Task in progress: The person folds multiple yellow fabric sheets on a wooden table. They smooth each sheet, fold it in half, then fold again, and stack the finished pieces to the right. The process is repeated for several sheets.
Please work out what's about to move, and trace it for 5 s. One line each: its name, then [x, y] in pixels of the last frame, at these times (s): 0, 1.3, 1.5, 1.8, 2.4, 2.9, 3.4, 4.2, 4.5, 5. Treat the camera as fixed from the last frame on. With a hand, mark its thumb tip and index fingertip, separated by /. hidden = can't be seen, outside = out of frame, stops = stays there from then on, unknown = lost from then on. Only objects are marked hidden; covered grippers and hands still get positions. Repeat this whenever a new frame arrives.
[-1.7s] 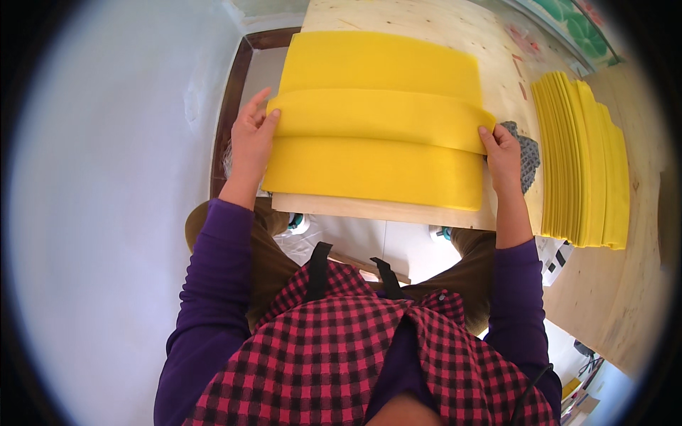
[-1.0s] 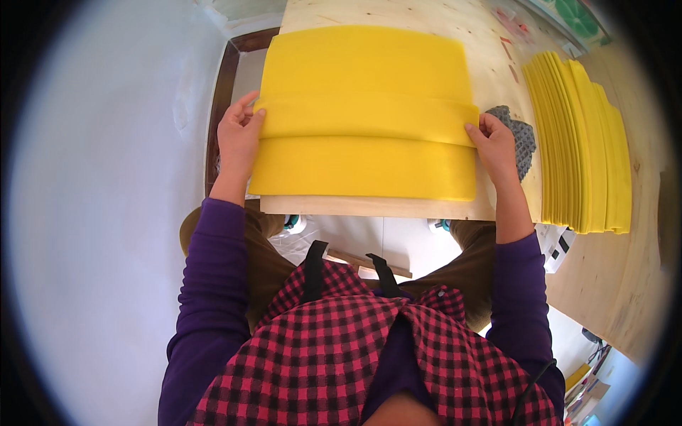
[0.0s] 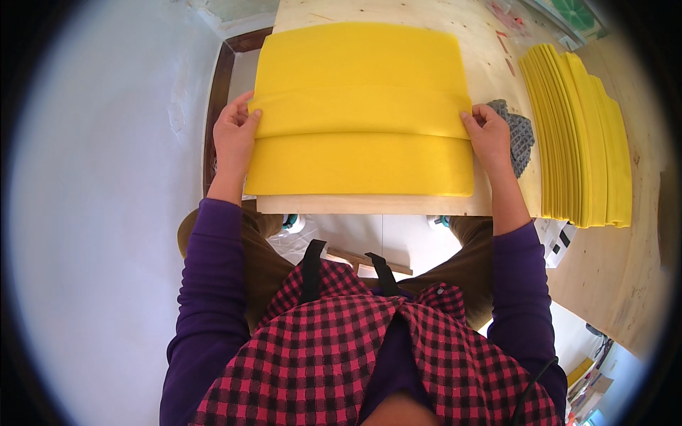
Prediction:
left hand: [259, 111]/[254, 94] [337, 140]/[337, 104] [341, 142]/[338, 104] [342, 142]/[340, 104] [380, 133]/[373, 99] [316, 113]/[291, 85] [303, 114]/[276, 88] [250, 120]/[256, 115] [242, 127]/[256, 129] [256, 110]/[252, 100]
right hand: [463, 113]/[467, 116] [463, 110]/[475, 88] [376, 150]/[387, 102] [350, 136]/[373, 93] [421, 128]/[450, 99] [423, 125]/[448, 98] [334, 114]/[358, 78] [473, 139]/[464, 141] [479, 127]/[469, 135] [477, 118]/[471, 123]

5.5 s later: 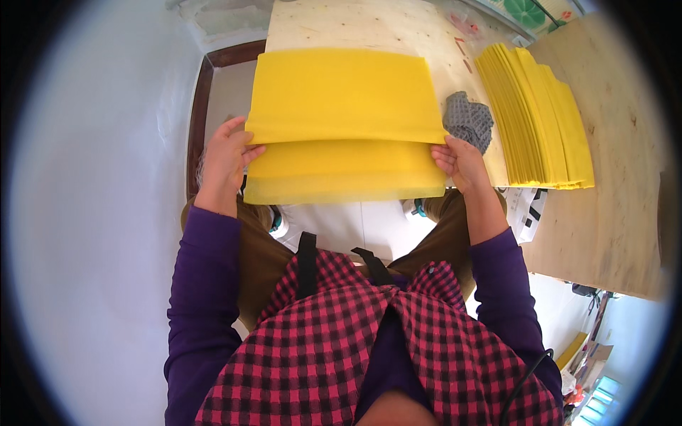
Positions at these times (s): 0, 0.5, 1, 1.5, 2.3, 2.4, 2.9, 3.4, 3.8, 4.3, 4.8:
yellow fabric sheet: [346, 100] [345, 92] [363, 86] [353, 117] [348, 128] [347, 127] [348, 125] [348, 126] [352, 134] [350, 146] [351, 145]
left hand: [248, 131]/[245, 118] [255, 125]/[247, 111] [246, 129]/[240, 108] [249, 138]/[243, 114] [261, 103]/[253, 91] [262, 103]/[254, 92] [266, 87]/[260, 78] [255, 94]/[257, 88] [251, 106]/[252, 101] [251, 122]/[253, 117] [240, 123]/[252, 121]
right hand: [448, 134]/[440, 140] [443, 93]/[439, 99] [472, 106]/[462, 103] [449, 146]/[441, 147] [444, 119]/[437, 116] [443, 117]/[436, 112] [435, 94]/[431, 94] [444, 105]/[443, 97] [446, 132]/[442, 123] [446, 143]/[439, 139] [452, 143]/[440, 132]

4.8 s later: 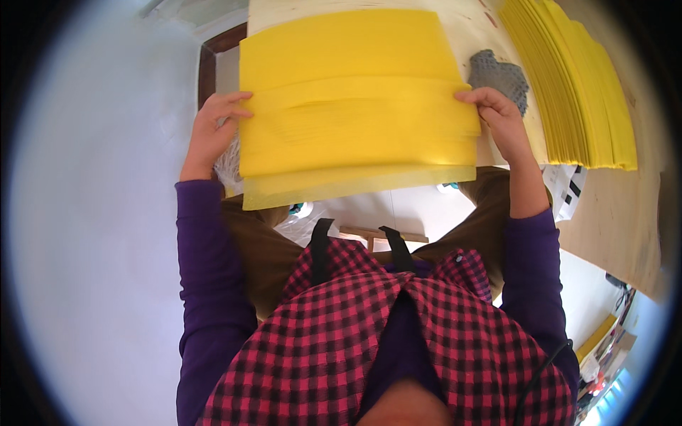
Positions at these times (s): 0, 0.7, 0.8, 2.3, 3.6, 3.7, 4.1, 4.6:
yellow fabric sheet: [358, 124] [360, 122] [360, 121] [352, 122] [331, 107] [328, 109] [352, 112] [352, 112]
left hand: [234, 117]/[245, 112] [305, 118]/[312, 82] [310, 121]/[318, 84] unknown
right hand: [482, 111]/[466, 99] [478, 111]/[462, 96] [478, 111]/[462, 94] [381, 102]/[398, 58] [410, 104]/[434, 71] [409, 101]/[436, 71] [410, 101]/[440, 73] [348, 103]/[372, 65]

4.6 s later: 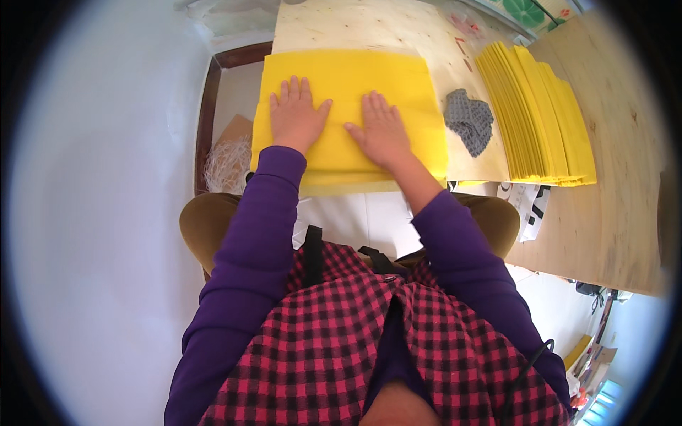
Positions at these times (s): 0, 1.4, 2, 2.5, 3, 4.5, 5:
yellow fabric sheet: [347, 133] [347, 131] [341, 130] [329, 96] [399, 28] [547, 111] [530, 115]
left hand: [327, 102]/[301, 78] [246, 110]/[223, 96] [247, 103]/[227, 90] [199, 102]/[236, 59] [380, 30]/[380, 17] [540, 62]/[538, 62] [519, 76]/[516, 75]
right hand: [347, 123]/[369, 96] [371, 111]/[371, 99] [347, 105]/[349, 97] [397, 74]/[401, 69] [441, 39]/[437, 32] [568, 172]/[571, 163] [558, 158]/[560, 153]

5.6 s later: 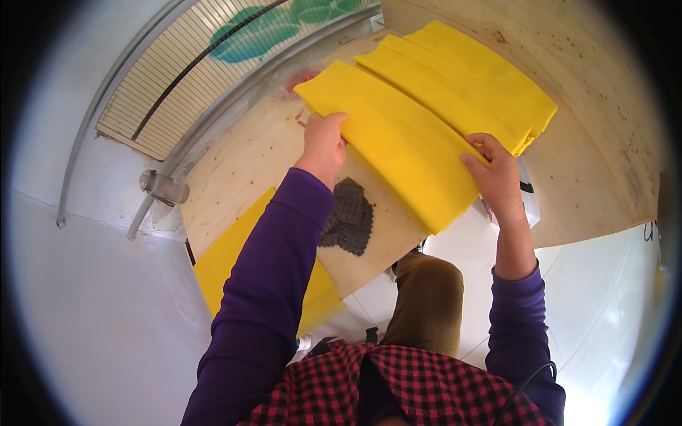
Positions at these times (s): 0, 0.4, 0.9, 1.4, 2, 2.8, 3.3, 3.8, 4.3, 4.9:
left hand: [344, 110]/[341, 101] [340, 119]/[328, 102] [336, 118]/[312, 104] [335, 112]/[316, 105] [335, 101]/[312, 79] [334, 75]/[345, 69] [338, 70]/[339, 66] [351, 73]/[349, 72] [356, 76]/[360, 61] [371, 97]/[366, 77]
right hand: [464, 156]/[469, 141] [466, 161]/[471, 145] [469, 159]/[474, 144] [470, 155]/[475, 141] [446, 186]/[465, 137] [442, 165]/[449, 133] [440, 170]/[447, 137] [436, 177]/[445, 136] [431, 181]/[445, 138] [423, 184]/[440, 137]

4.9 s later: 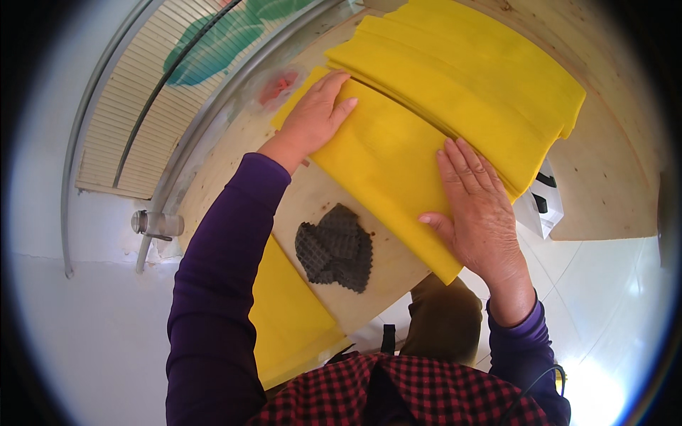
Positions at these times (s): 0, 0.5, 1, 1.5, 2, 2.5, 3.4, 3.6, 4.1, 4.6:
left hand: [353, 100]/[345, 74] [357, 106]/[348, 84] [360, 107]/[351, 78] [356, 100]/[345, 71] [346, 106]/[341, 82] [351, 104]/[346, 83] [361, 103]/[345, 84] [359, 105]/[349, 92] [357, 107]/[347, 88] [353, 102]/[340, 85]
right hand: [427, 213]/[446, 149] [425, 212]/[445, 154] [431, 211]/[446, 157] [427, 209]/[448, 155] [426, 223]/[439, 164] [363, 169]/[372, 112] [391, 176]/[410, 122] [392, 175]/[411, 122] [393, 176]/[404, 124] [385, 171]/[409, 118]

